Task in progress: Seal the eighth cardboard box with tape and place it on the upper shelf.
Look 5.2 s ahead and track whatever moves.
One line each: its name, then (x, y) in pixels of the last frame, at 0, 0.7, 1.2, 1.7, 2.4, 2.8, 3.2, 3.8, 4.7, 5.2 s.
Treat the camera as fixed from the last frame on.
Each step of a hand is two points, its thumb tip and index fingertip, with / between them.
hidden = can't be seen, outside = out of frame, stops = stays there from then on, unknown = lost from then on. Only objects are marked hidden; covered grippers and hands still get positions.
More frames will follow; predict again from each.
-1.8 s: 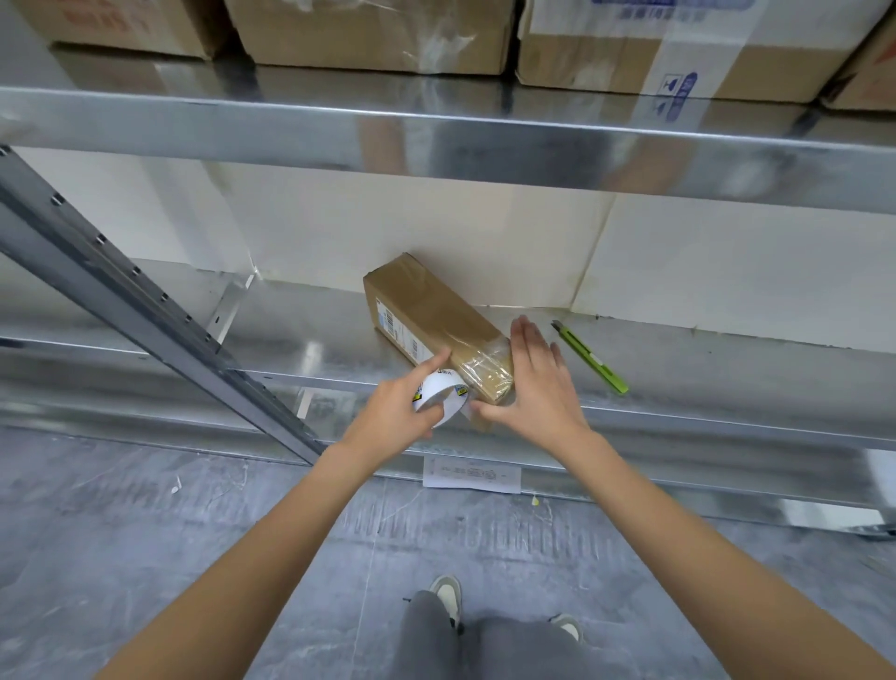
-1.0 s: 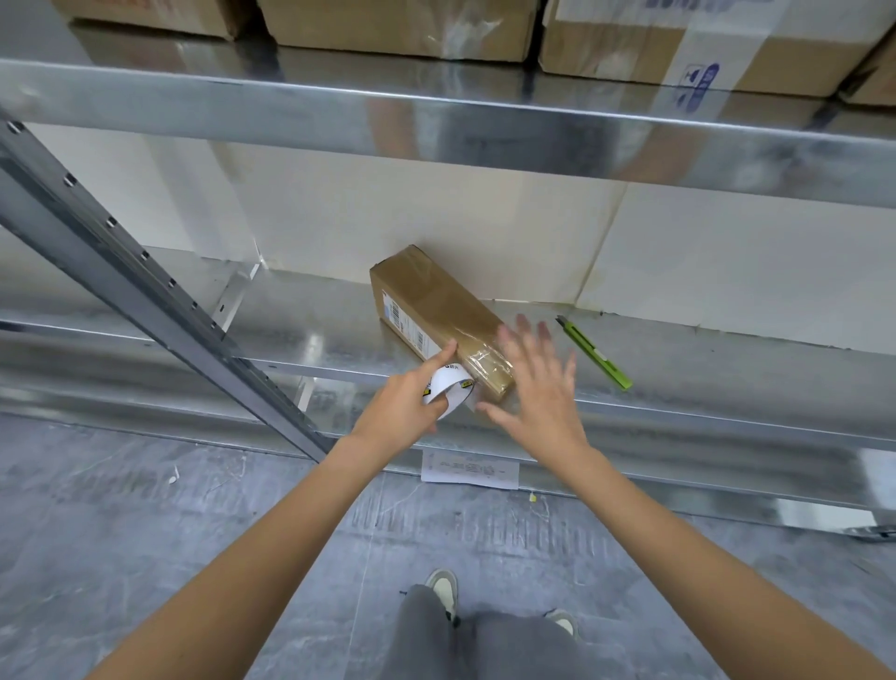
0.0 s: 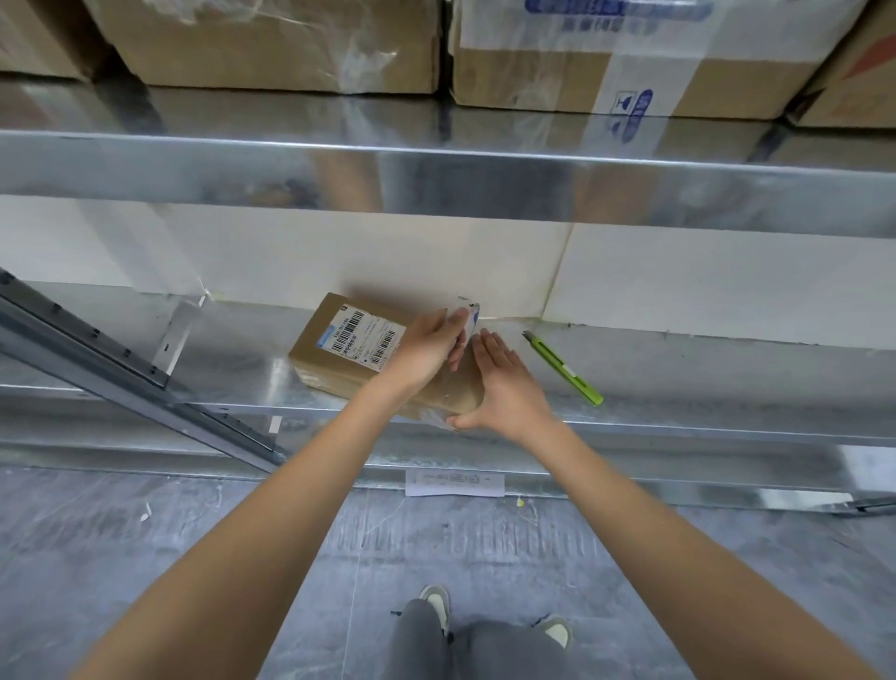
roll of clear tape: (463, 328) (428, 439) (424, 432) (425, 445) (426, 442) (405, 432) (449, 337) (464, 338) (447, 393) (438, 421)
left hand: (459, 311)/(457, 345) (438, 409)/(432, 428) (439, 416)/(427, 374) (440, 417)/(426, 377) (441, 418)/(425, 374) (429, 448)/(406, 388) (464, 324)/(457, 291) (481, 287)/(477, 319) (454, 407)/(446, 352) (439, 437)/(427, 359)
right hand: (446, 420)/(478, 332) (444, 419)/(480, 332) (447, 429)/(460, 319) (446, 422)/(439, 376) (455, 435)/(441, 360) (431, 424)/(441, 347) (456, 372)/(473, 335) (447, 393)/(490, 339) (447, 388)/(485, 319) (445, 389)/(453, 348)

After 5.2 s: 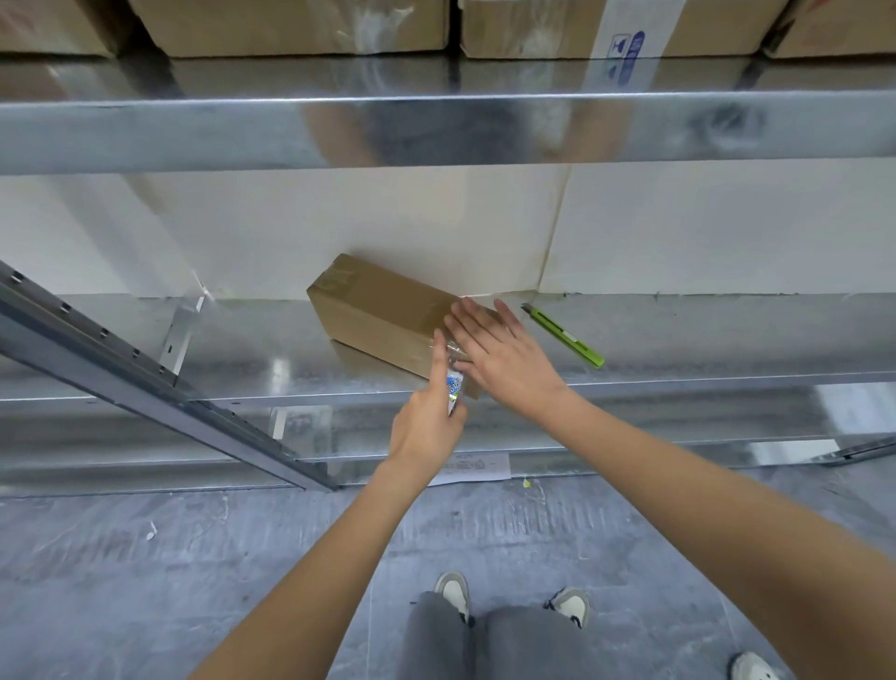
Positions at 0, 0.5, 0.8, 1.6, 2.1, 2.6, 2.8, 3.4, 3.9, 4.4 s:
small brown cardboard box with shipping label: (398, 322) (402, 322) (404, 340) (397, 338) (399, 341) (401, 339) stops
roll of clear tape: (452, 388) (452, 389) (454, 353) (471, 361) (440, 382) stops
green utility knife: (564, 335) (564, 335) (564, 335) (564, 335) (564, 335) (564, 335) (564, 335) (557, 328) (523, 330) (502, 338)
left hand: (455, 404)/(437, 329) (474, 399)/(430, 337) (454, 334)/(459, 361) (456, 333)/(448, 362) (462, 339)/(459, 373) (460, 342)/(460, 363) (470, 349)/(465, 365) stops
right hand: (455, 359)/(459, 320) (460, 359)/(491, 290) (473, 348)/(481, 362) (441, 412)/(485, 333) (441, 412)/(481, 330) (442, 409)/(481, 325) (442, 411)/(481, 326) (561, 337)/(570, 336) (529, 333)/(511, 324) (504, 331)/(486, 326)

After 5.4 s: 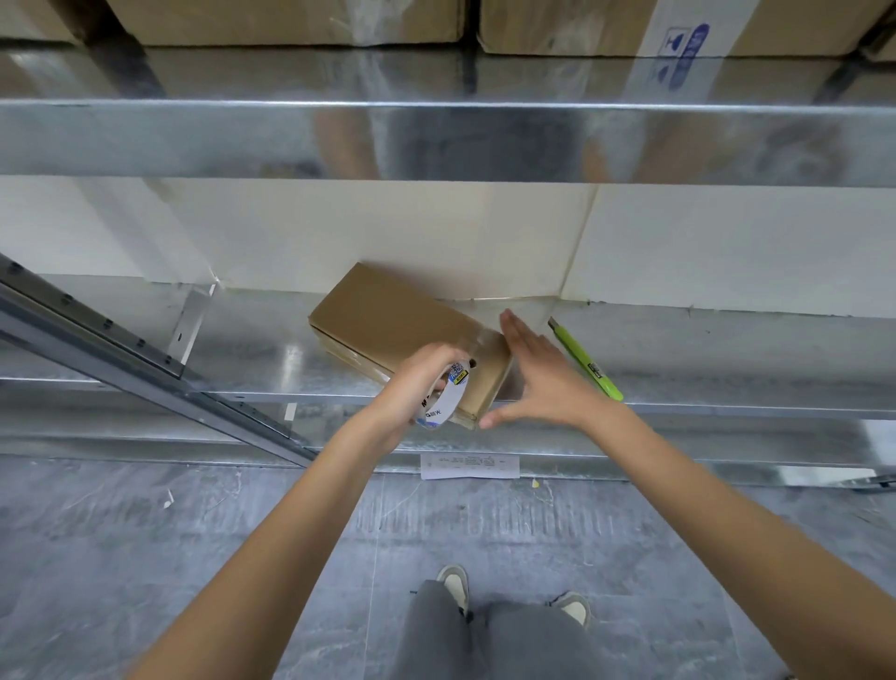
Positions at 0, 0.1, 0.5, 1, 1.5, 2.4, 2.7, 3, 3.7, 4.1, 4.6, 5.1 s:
small brown cardboard box with shipping label: (410, 342) (410, 342) (411, 342) (413, 361) (411, 362) (411, 362) (411, 362) (411, 362) (411, 362) (412, 355) stops
roll of clear tape: (442, 394) (442, 393) (441, 395) (444, 370) (433, 370) (409, 352) (398, 332) (390, 321) (325, 306) (249, 355) (258, 360) (258, 360)
left hand: (468, 357)/(468, 366) (468, 356)/(471, 361) (463, 354)/(474, 358) (455, 325)/(463, 331) (450, 339)/(459, 334) (422, 342)/(397, 279) (417, 328)/(363, 287) (410, 320)/(354, 284) (343, 317)/(299, 280) (267, 374)/(275, 374) (396, 335)/(394, 293) (411, 354)/(407, 326)
right hand: (479, 422)/(501, 315) (473, 432)/(490, 317) (463, 417)/(462, 354) (493, 332)/(487, 315) (449, 322)/(457, 314) (427, 317)/(416, 316) (417, 310)/(413, 311) (412, 307)/(412, 315) (370, 302)/(407, 303) (458, 386)/(507, 335) (465, 300)/(478, 263) (443, 329)/(462, 295)

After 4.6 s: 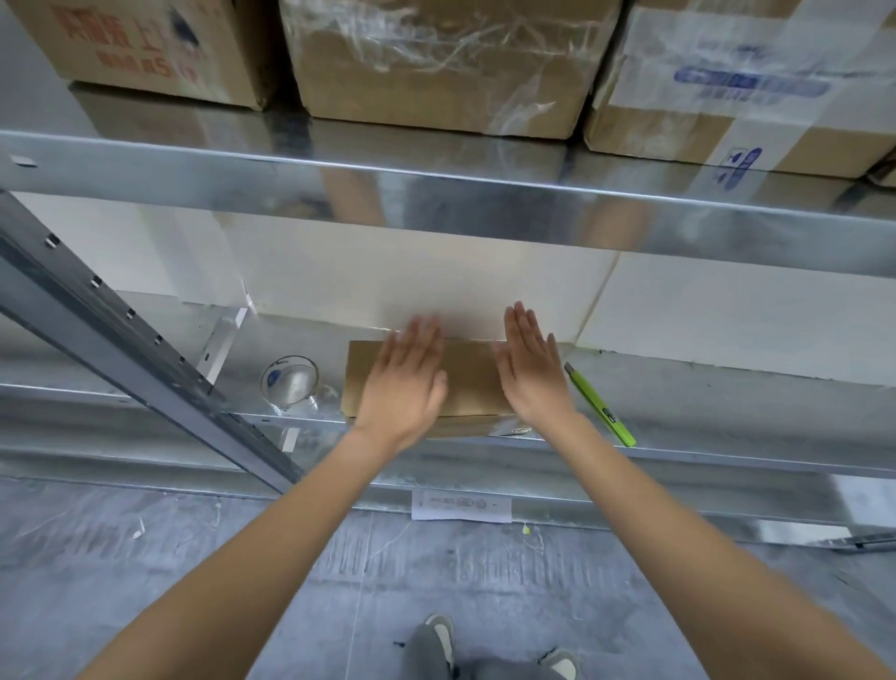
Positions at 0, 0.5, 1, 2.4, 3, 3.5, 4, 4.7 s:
small brown cardboard box with shipping label: (445, 387) (442, 386) (439, 385) (457, 355) (454, 380) (456, 377) (458, 380) (462, 343)
left hand: (437, 369)/(434, 330) (444, 388)/(437, 361) (446, 386)/(441, 353) (468, 348)/(456, 311) (460, 394)/(449, 370) (464, 392)/(450, 372) (463, 395)/(452, 367) (471, 329)/(468, 296)
right hand: (500, 340)/(511, 308) (475, 366)/(491, 336) (492, 435)/(503, 367) (503, 409)/(516, 353) (510, 357)/(529, 374) (490, 397)/(514, 361) (514, 428)/(516, 350) (491, 337)/(524, 306)

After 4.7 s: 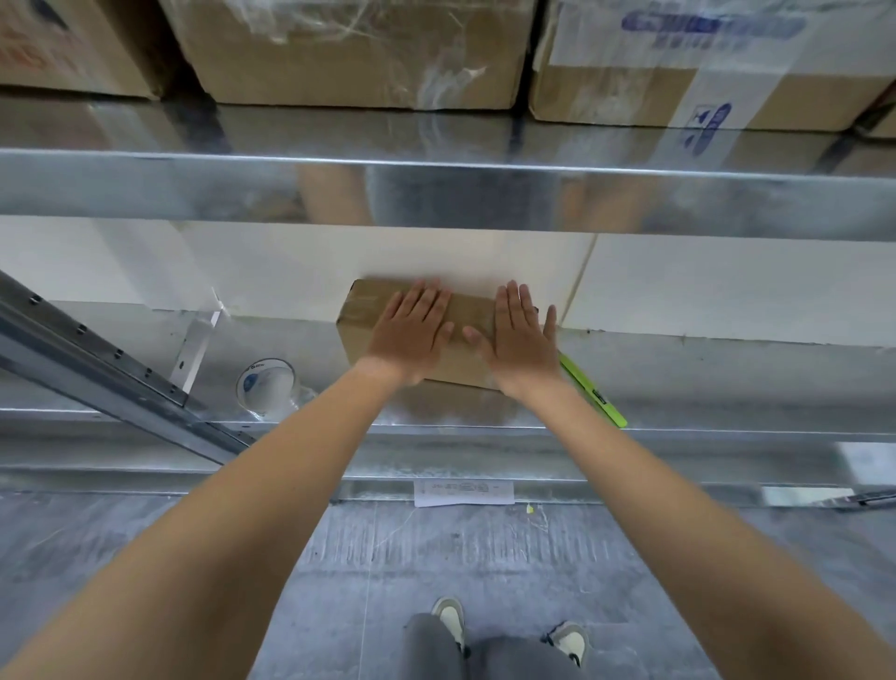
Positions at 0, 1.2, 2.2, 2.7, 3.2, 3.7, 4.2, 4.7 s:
small brown cardboard box with shipping label: (441, 334) (472, 386) hidden hidden hidden hidden hidden hidden
left hand: (447, 319)/(443, 284) (350, 378)/(378, 367) unknown
right hand: (469, 326)/(503, 291) (574, 395)/(568, 380) unknown

